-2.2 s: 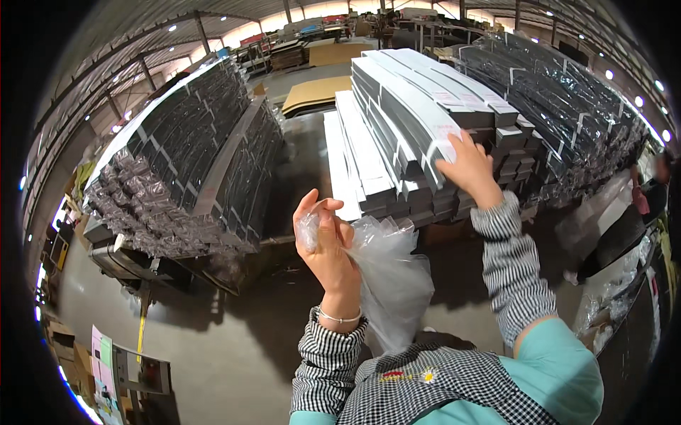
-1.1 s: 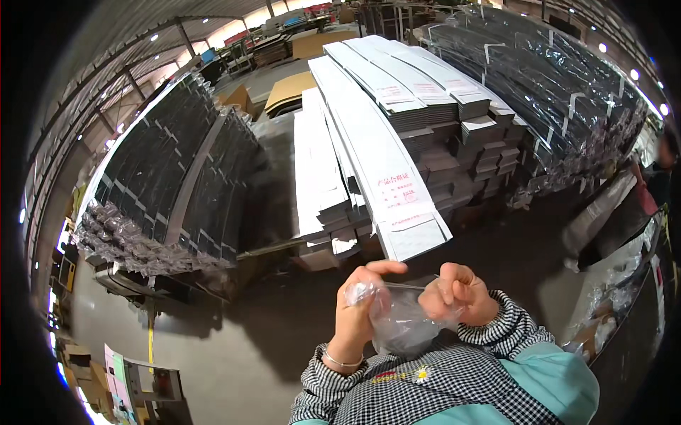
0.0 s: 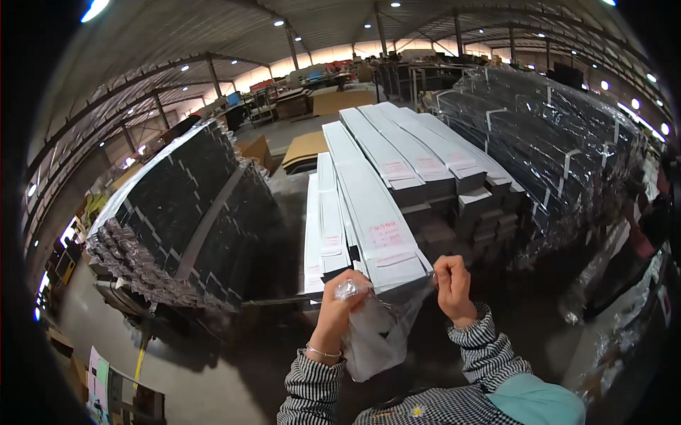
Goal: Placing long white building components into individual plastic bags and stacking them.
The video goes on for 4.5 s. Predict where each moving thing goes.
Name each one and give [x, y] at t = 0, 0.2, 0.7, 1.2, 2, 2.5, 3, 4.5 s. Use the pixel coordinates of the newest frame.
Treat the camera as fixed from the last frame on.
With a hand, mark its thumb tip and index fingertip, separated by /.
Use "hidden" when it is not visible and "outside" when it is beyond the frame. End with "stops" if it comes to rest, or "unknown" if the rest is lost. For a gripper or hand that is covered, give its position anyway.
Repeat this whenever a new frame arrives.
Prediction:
long white strip bundle: [362, 191] [362, 191] [352, 184] [363, 234] [356, 250] [356, 244] [350, 249] [271, 399]
bunch of clear plastic bags: [378, 329] [384, 328] [378, 325] [388, 375] [364, 371] [363, 367] [360, 380] [235, 417]
left hand: [367, 287]/[367, 288] [367, 276]/[368, 278] [348, 266]/[347, 259] [374, 336]/[378, 332] [353, 325]/[356, 317] [361, 323]/[366, 329] [364, 357]/[366, 345] [212, 382]/[199, 365]
right hand: [438, 267]/[439, 269] [427, 253]/[425, 256] [411, 251]/[412, 248] [470, 317]/[467, 318] [433, 312]/[431, 312] [420, 318]/[419, 328] [413, 339]/[407, 338] [305, 373]/[300, 354]

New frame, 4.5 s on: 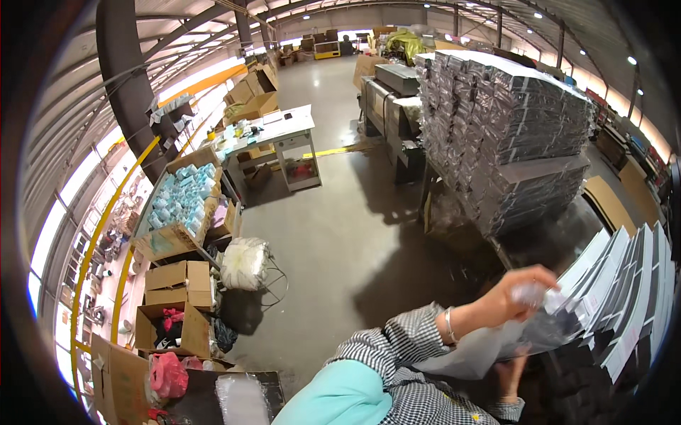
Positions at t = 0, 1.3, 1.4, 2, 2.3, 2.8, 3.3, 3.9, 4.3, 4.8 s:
long white strip bundle: [500, 345] [530, 172] [529, 171] [558, 158] stops
long white strip bundle: [634, 330] [634, 330] [634, 330] [642, 305] [636, 323] [631, 333] [629, 332] [626, 327] stops
bunch of clear plastic bags: [500, 338] [489, 221] [488, 222] [548, 299] [560, 350] [534, 394] [535, 402] [544, 398] [546, 378] [566, 375]
left hand: [534, 301]/[551, 283] [498, 205]/[495, 192] [492, 206]/[489, 191] [553, 254]/[556, 245] [581, 293]/[587, 284] [579, 371]/[575, 364] [582, 390]/[585, 369] [590, 376]/[588, 365] [566, 343]/[571, 329] [567, 360]/[567, 350]
right hand: [509, 350]/[519, 335] [565, 178]/[567, 176] [556, 175]/[561, 175] [610, 354]/[634, 349] [591, 384]/[607, 382] [570, 404]/[585, 394] [567, 407]/[575, 398] outside [539, 414]/[552, 406] [580, 390]/[588, 383]

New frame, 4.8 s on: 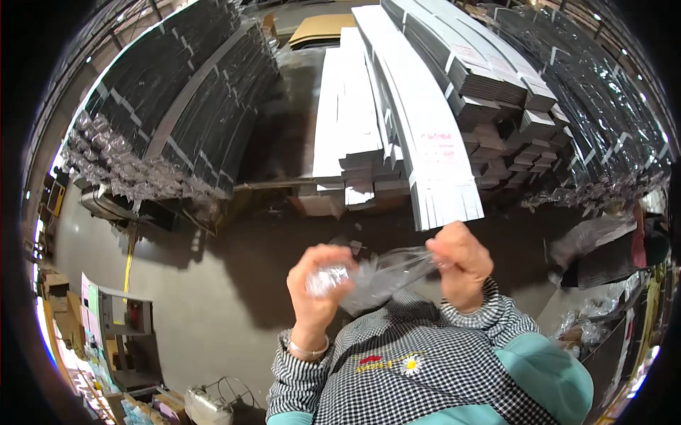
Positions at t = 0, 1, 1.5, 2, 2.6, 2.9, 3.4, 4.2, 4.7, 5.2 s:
long white strip bundle: [417, 93] [417, 93] [415, 68] [442, 123] [409, 104] [399, 114] [356, 266] [274, 122] [210, 102] [188, 73]
bunch of clear plastic bags: [378, 278] [438, 246] [419, 222] [409, 249] [397, 276] [380, 270] [333, 290] [185, 276] [172, 253] [202, 236]
left hand: [351, 272]/[342, 254] [412, 238]/[420, 227] [394, 158]/[395, 150] [405, 199]/[415, 195] [393, 250]/[389, 240] [380, 239]/[379, 211] [327, 275]/[326, 250] [148, 242]/[139, 225] [143, 256]/[138, 251] [163, 238]/[159, 233]
right hand: [430, 253]/[429, 242] [491, 214]/[492, 210] [468, 147]/[465, 147] [487, 203]/[487, 204] [433, 241]/[432, 240] [430, 221]/[425, 212] [381, 254]/[380, 251] [289, 230]/[294, 211] [230, 43]/[232, 51] [276, 81]/[281, 62]

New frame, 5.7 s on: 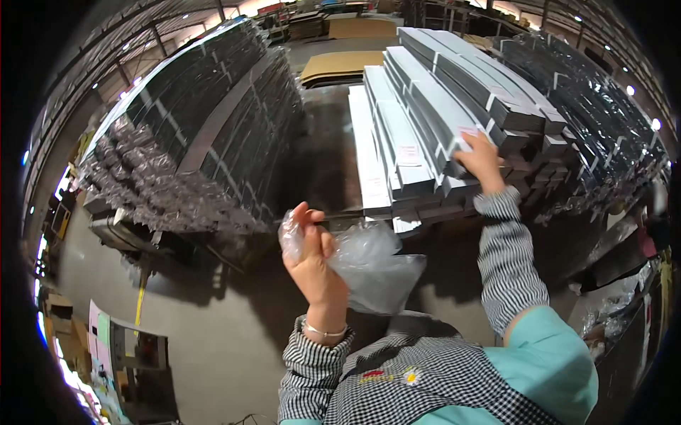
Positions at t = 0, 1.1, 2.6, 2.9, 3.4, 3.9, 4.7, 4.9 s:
long white strip bundle: [438, 101] [481, 132] [475, 142] [456, 148] [455, 146] [437, 236] [336, 332] [333, 151]
bunch of clear plastic bags: [370, 268] [493, 254] [460, 255] [445, 285] [437, 274] [401, 306] [214, 368] [274, 287]
left hand: [313, 223]/[303, 203] [469, 228]/[463, 237] [456, 204]/[455, 214] [441, 240]/[438, 243] [436, 227]/[437, 215] [403, 274]/[394, 247] [155, 358]/[112, 285] [205, 257]/[189, 240]
right hand: [459, 158]/[466, 138] [545, 225]/[536, 247] [501, 198]/[497, 209] [477, 237]/[475, 242] [477, 215]/[470, 206] [443, 247]/[440, 245] [355, 318]/[347, 288] [335, 270]/[337, 248]

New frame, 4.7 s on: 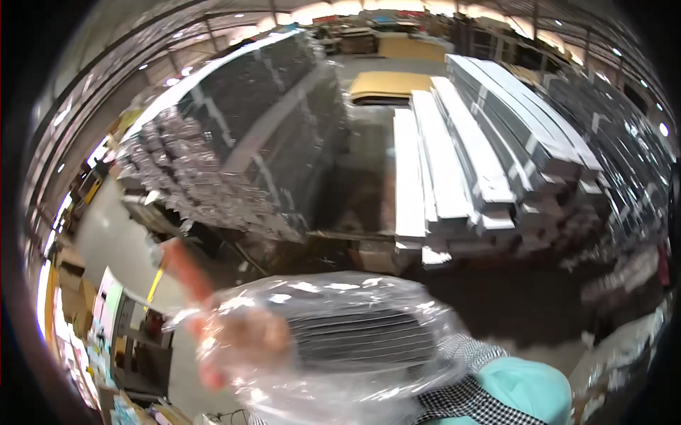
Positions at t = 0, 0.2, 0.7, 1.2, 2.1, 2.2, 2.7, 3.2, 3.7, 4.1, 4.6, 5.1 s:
long white strip bundle: [356, 345] [388, 172] [308, 104] [282, 90] stops
long white strip bundle: [473, 143] [473, 143] [473, 143] [473, 143] [473, 143] [473, 143] [473, 143] [473, 143] [473, 143] [495, 185] [501, 216] [482, 195]
bunch of clear plastic bags: [239, 356] [309, 294] [267, 265] [305, 276] [470, 313] [486, 317] [510, 315] [490, 323] [503, 290] [487, 279] [479, 315] [452, 338]
left hand: [184, 335]/[158, 263] [250, 253]/[236, 233] [225, 265]/[218, 257] [261, 263]/[253, 252] [454, 270]/[454, 254] [485, 301]/[474, 280] [498, 279]/[501, 283] [475, 309]/[480, 301] [494, 260]/[496, 261] [484, 230]/[484, 227] [483, 255]/[486, 266] [456, 321]/[456, 309]
right hand: [375, 335]/[375, 306] [368, 286]/[374, 265] [325, 70]/[326, 79] [461, 148]/[466, 137] [487, 302]/[493, 297] [516, 301]/[521, 294] [555, 284]/[548, 302] [534, 310]/[532, 309] [542, 256]/[539, 260] [529, 235]/[528, 234] [526, 252]/[518, 264] [487, 321]/[489, 315]

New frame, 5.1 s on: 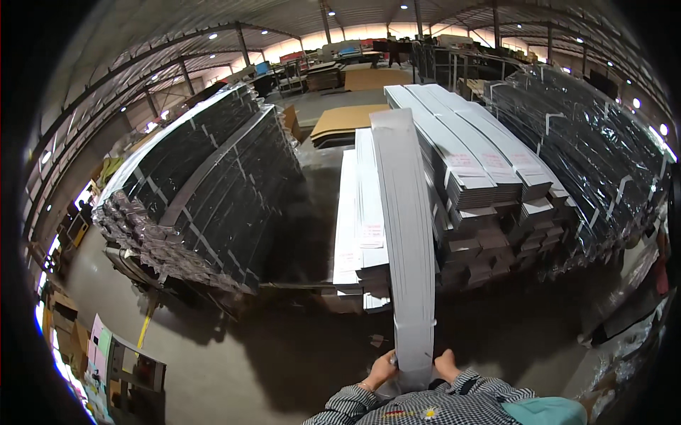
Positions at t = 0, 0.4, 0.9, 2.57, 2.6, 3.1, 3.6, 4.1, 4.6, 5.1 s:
long white strip bundle: [408, 234] [390, 267] [364, 353] [202, 156] stops
long white strip bundle: hidden [413, 200] [413, 200] [413, 200] [413, 200] [405, 193] [402, 239] stops
bunch of clear plastic bags: [399, 377] [365, 378] [352, 378] [214, 306] [219, 305] [276, 334] [337, 359] [374, 372] [380, 365] [388, 346]
left hand: [398, 362]/[398, 350] [374, 361]/[374, 344] [342, 361]/[337, 338] [199, 297]/[193, 285] [201, 295]/[196, 283] [252, 302]/[248, 287] [322, 322]/[318, 303] [371, 355]/[382, 355] [366, 353]/[378, 349] [387, 315]/[389, 315]
right hand: [436, 356]/[439, 349] [416, 348]/[414, 342] [388, 336]/[387, 339] [239, 195]/[241, 187] [243, 210]/[245, 200] [411, 271]/[423, 245] [369, 335]/[366, 326] [430, 339]/[424, 352] [430, 358]/[432, 354] [438, 311]/[437, 310]

